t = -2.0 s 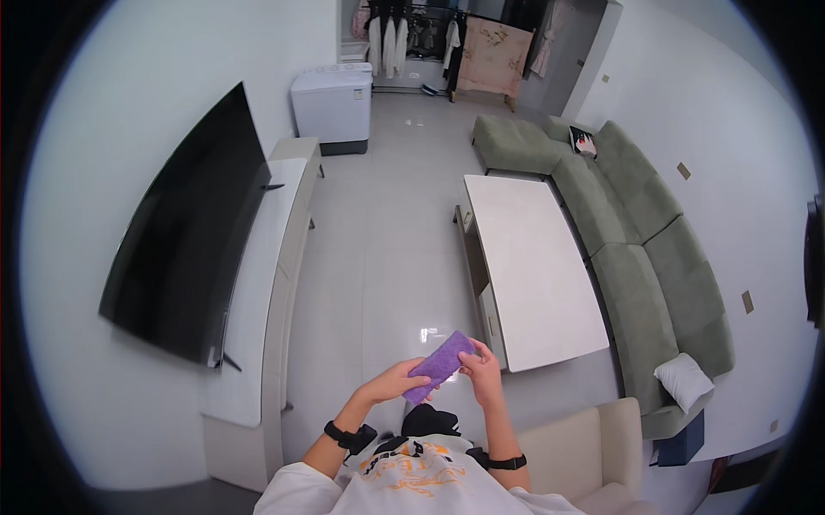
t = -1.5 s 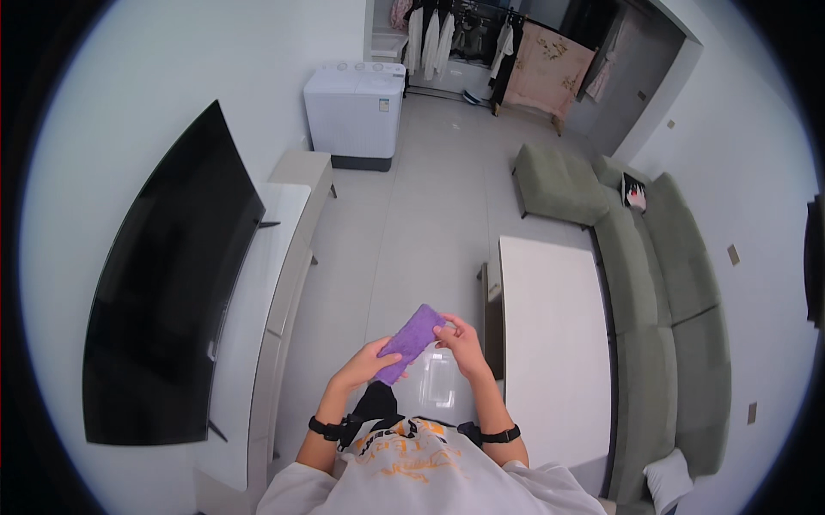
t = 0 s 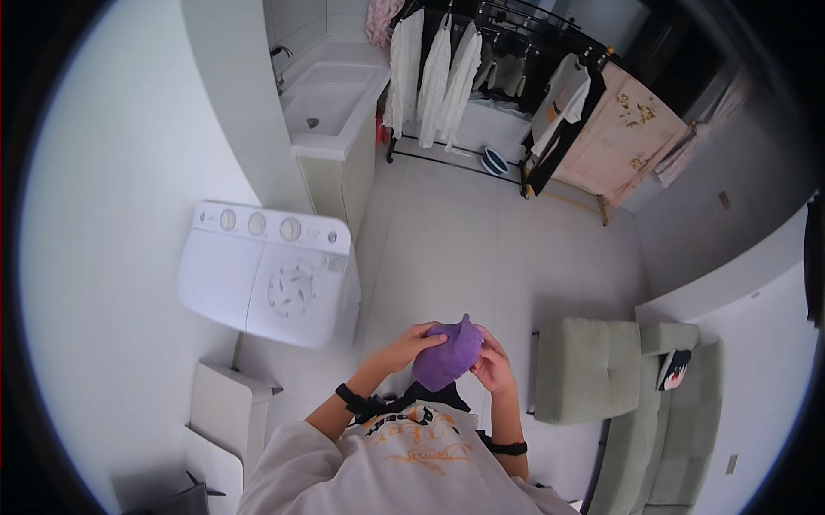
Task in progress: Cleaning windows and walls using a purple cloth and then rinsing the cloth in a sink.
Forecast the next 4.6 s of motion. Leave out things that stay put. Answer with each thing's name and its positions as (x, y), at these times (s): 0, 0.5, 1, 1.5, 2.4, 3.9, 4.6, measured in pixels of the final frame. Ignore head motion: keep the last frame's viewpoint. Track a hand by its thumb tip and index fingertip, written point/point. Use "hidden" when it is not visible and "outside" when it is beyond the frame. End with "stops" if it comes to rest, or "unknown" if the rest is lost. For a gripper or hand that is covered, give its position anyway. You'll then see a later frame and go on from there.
purple cloth: (447, 354) (401, 179) (367, 114) (310, 93) (301, 98) (290, 108) (303, 100)
left hand: (445, 335)/(454, 328) (377, 170)/(380, 170) (349, 107)/(358, 112) (297, 92)/(299, 95) (288, 96)/(289, 98) (282, 109)/(284, 108) (303, 99)/(293, 102)
right hand: (479, 345)/(471, 324) (431, 171)/(434, 167) (383, 100)/(385, 103) (291, 81)/(286, 77) (295, 89)/(291, 100) (289, 82)/(286, 88) (298, 92)/(296, 102)

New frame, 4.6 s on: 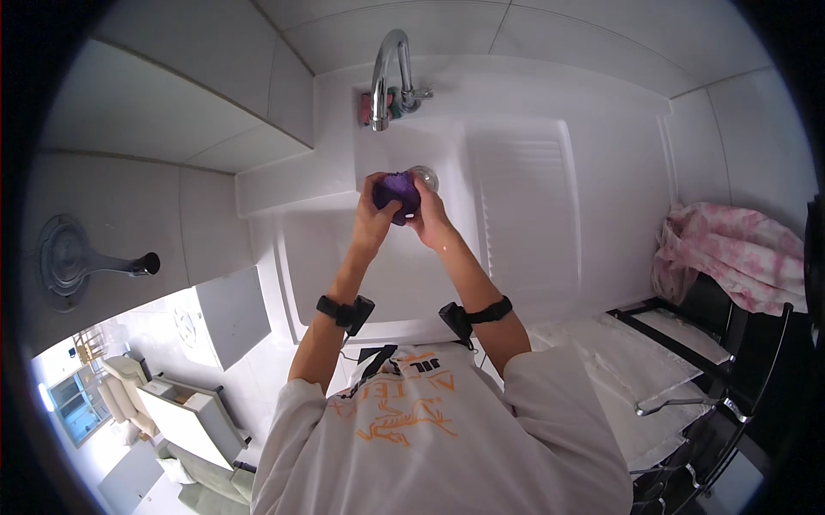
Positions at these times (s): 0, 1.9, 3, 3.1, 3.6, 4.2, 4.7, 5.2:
purple cloth: (396, 196) (410, 248) (297, 381) (289, 392) (304, 385) (340, 319) (350, 297) (357, 288)
left hand: (397, 195)/(383, 176) (396, 220)/(410, 216) (299, 392)/(273, 366) (290, 402)/(265, 378) (293, 403)/(277, 375) (331, 338)/(327, 302) (340, 314)/(335, 279) (351, 319)/(334, 262)
right hand: (413, 169)/(398, 175) (404, 218)/(399, 232) (301, 387)/(296, 367) (295, 397)/(289, 378) (316, 367)/(305, 349) (446, 80)/(448, 78) (437, 83)/(438, 78) (380, 223)/(372, 223)

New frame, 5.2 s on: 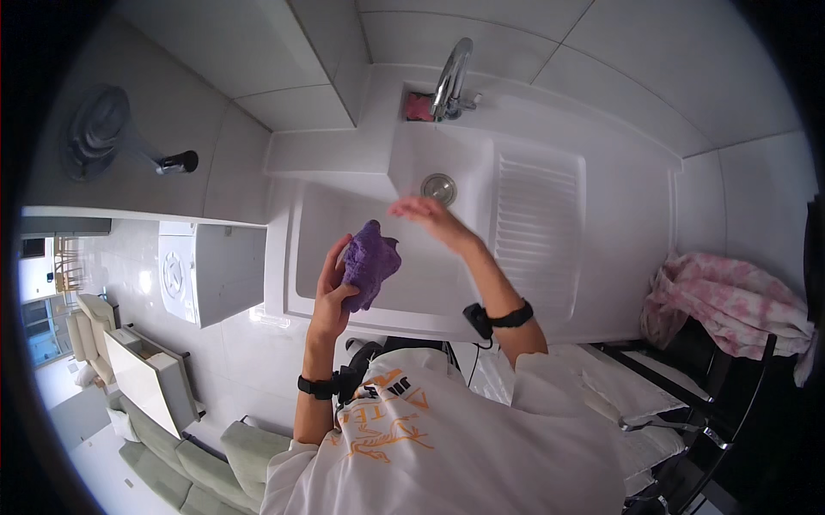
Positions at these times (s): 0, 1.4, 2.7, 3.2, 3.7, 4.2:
purple cloth: (369, 264) (216, 427) (130, 360) (110, 342) (98, 313) (86, 299)
left hand: (356, 292)/(351, 235) (217, 442)/(210, 430) (137, 372)/(136, 364) (116, 353)/(115, 346) (100, 324)/(100, 321) (87, 307)/(86, 305)
right hand: (402, 209)/(393, 209) (207, 416)/(206, 413) (124, 349)/(121, 349) (105, 329)/(104, 329) (95, 303)/(95, 301) (83, 290)/(82, 289)

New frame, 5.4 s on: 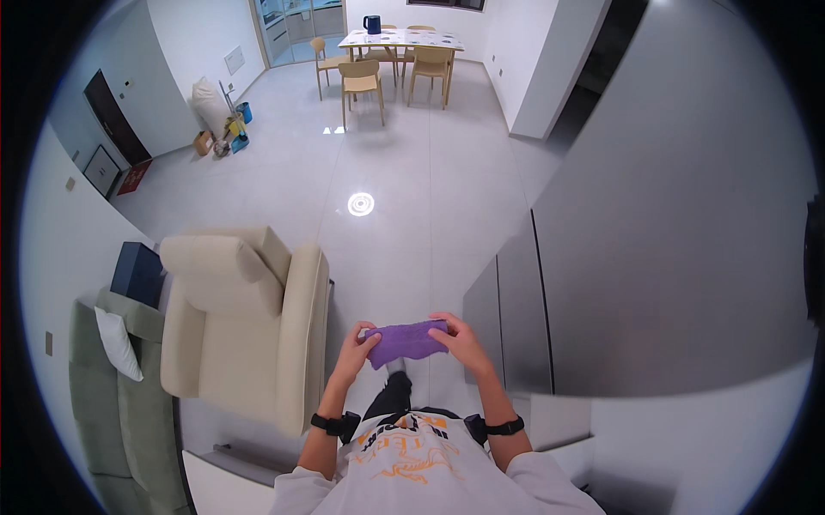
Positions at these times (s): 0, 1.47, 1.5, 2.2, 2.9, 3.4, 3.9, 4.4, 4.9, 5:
purple cloth: (406, 342) (345, 102) (342, 100) (276, 79) (226, 93) (183, 115) (159, 125) (124, 147) (105, 163) (102, 169)
left hand: (379, 332)/(377, 326) (333, 101)/(331, 102) (331, 99)/(329, 100) (264, 75)/(267, 77) (215, 93)/(215, 96) (175, 119)/(174, 120) (154, 128)/(153, 127) (119, 154)/(118, 152) (101, 166)/(100, 164) (98, 172)/(98, 170)
right hand: (432, 329)/(434, 313) (357, 101)/(361, 101) (354, 98)/(359, 99) (281, 78)/(281, 86) (227, 90)/(229, 96) (183, 112)/(185, 117) (157, 125)/(160, 129) (120, 148)/(123, 153) (106, 164)/(106, 168) (103, 168)/(103, 172)

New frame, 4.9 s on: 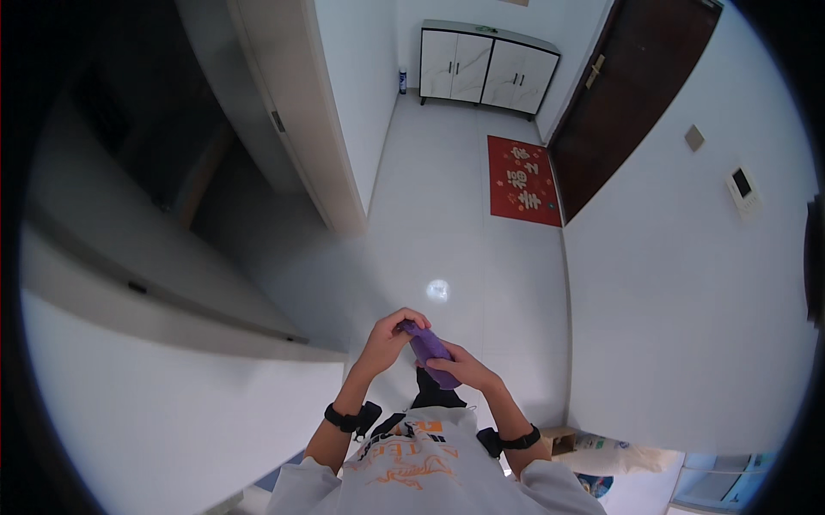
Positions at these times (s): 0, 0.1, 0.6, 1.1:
purple cloth: (431, 353) (420, 312) (381, 186) (433, 144)
left hand: (415, 332)/(420, 327) (402, 298)/(410, 290) (268, 129)/(267, 122) (231, 36)/(241, 38)
right hand: (427, 359)/(420, 349) (420, 318)/(415, 310) (384, 181)/(379, 188) (436, 140)/(429, 146)

